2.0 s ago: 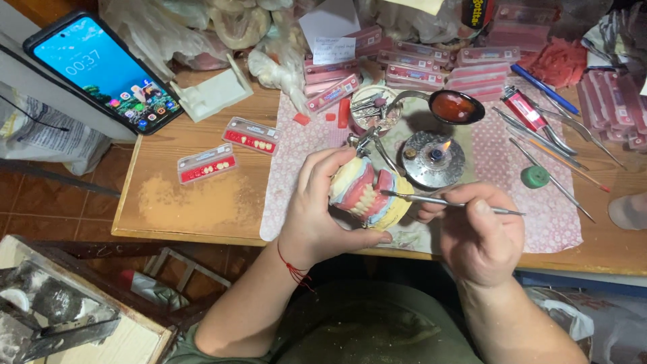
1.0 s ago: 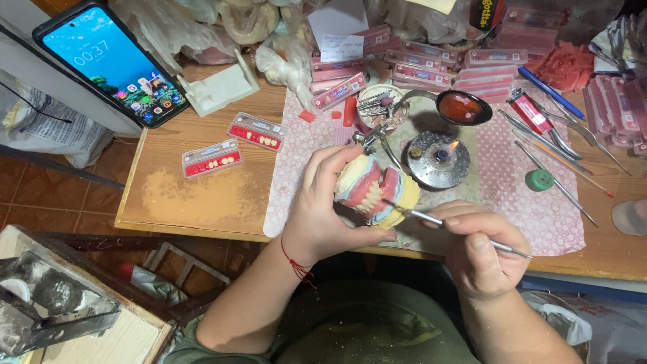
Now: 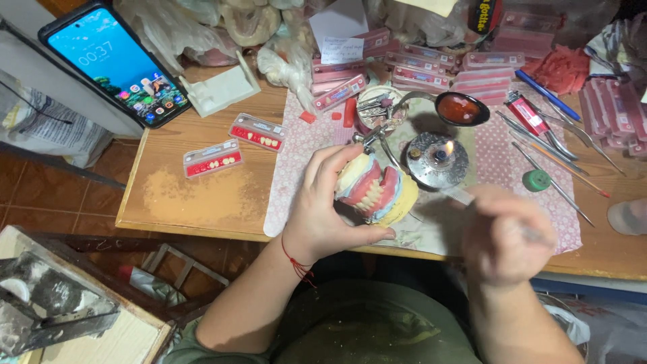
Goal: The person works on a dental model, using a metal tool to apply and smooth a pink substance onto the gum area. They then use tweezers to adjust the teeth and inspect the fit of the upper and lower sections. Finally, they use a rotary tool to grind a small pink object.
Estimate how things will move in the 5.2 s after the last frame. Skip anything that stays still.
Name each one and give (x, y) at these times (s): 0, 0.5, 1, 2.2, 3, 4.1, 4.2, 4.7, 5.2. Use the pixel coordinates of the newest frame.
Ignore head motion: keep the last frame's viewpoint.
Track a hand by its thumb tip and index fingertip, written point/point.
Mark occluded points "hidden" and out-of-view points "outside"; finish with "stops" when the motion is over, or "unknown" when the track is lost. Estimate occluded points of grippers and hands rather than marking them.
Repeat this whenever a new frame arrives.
dental model with pink wax gums on articulator: (376, 189) (376, 190) (374, 189) (374, 189) (375, 189) (379, 189) (380, 188) (374, 194) (356, 211)
metal wax spatula: (490, 212) (525, 148) (453, 214) (442, 238) (450, 244) (535, 157) (536, 159) (502, 204) (415, 186)
left hand: (390, 232)/(358, 149) (391, 237)/(358, 149) (391, 230)/(358, 146) (391, 234)/(360, 148) (393, 233)/(360, 149) (392, 238)/(361, 150) (393, 238)/(361, 150) (388, 241)/(358, 153) (361, 246)/(342, 180)
right hand: (499, 212)/(482, 204) (539, 143)/(514, 135) (476, 220)/(453, 210) (454, 252)/(433, 237) (462, 256)/(440, 242) (547, 156)/(529, 147) (544, 157)/(529, 149) (495, 216)/(484, 195) (368, 253)/(408, 218)

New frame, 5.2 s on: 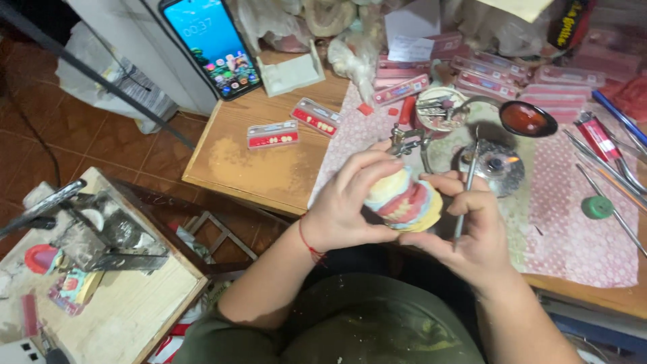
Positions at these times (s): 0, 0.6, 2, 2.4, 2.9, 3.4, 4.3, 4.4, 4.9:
dental model with pink wax gums on articulator: (404, 198) (405, 204) (396, 188) (404, 172) (411, 173) (410, 173) (400, 172) stops
metal wax spatula: (468, 184) (480, 197) (457, 184) (449, 178) (504, 193) (558, 208) (544, 212) stops
clear case of denture teeth on red strip: (273, 134) (273, 134) (273, 134) (273, 134) (273, 134) (273, 134) (273, 134) (273, 134) (241, 130)
left hand: (403, 233)/(397, 166) (406, 239)/(407, 167) (405, 182)/(428, 156) (440, 125)/(455, 134) (440, 152)/(453, 143) (433, 164)/(447, 139) (279, 168)/(282, 135) (278, 179)/(274, 137) (268, 155)/(271, 125)
right hand: (408, 242)/(456, 214) (405, 250)/(465, 224) (401, 232)/(446, 207) (393, 219)/(430, 197) (414, 237)/(466, 198) (573, 216)/(566, 201) (326, 272)/(322, 249) (294, 253)/(295, 218) (286, 179)/(315, 131)

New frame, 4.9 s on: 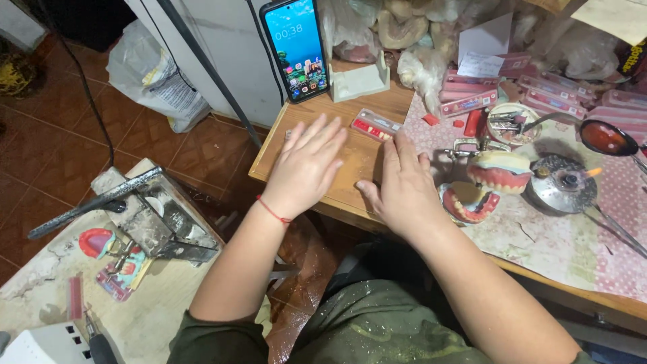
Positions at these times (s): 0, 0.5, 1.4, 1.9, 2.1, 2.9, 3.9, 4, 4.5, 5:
clear case of denture teeth on red strip: (376, 125) (388, 141) (390, 143) (377, 135) (377, 135) hidden hidden hidden hidden hidden
black rotary handpiece with pink bit: (100, 346) (100, 346) (100, 346) (100, 346) (100, 346) (100, 346) (209, 358) (228, 335) (257, 286) (263, 314)
left hand: (343, 161)/(347, 133) (382, 141)/(376, 149) (381, 143)/(374, 144) (379, 188)/(375, 192) (363, 258)/(363, 256) outside/(224, 357) outside outside (108, 342)/(114, 339) (113, 349)/(114, 345)
right hand: (358, 186)/(389, 141) (369, 191)/(388, 151) (369, 195)/(391, 153) (380, 221)/(364, 213) (366, 246)/(350, 244) (243, 352)/(240, 350) outside outside (207, 311)/(206, 314) (212, 350)/(209, 349)

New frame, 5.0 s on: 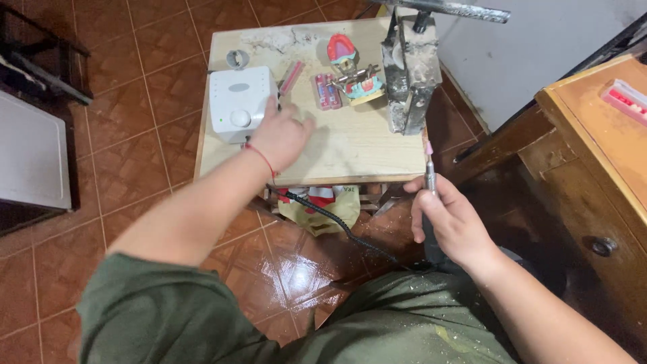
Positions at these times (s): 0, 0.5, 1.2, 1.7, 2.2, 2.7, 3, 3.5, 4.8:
small artificial tooth: (378, 211) (389, 202) (400, 205) stops
black rotary handpiece with pink bit: (431, 207) (414, 213) (418, 221) stops
left hand: (305, 133)/(304, 131) (394, 205)/(392, 196) (404, 208)/(402, 201) (407, 207)/(403, 202) stops
right hand: (424, 191)/(408, 189) (392, 212)/(404, 218) (395, 218)/(415, 223) (399, 216)/(416, 220) (400, 213)/(419, 219) stops

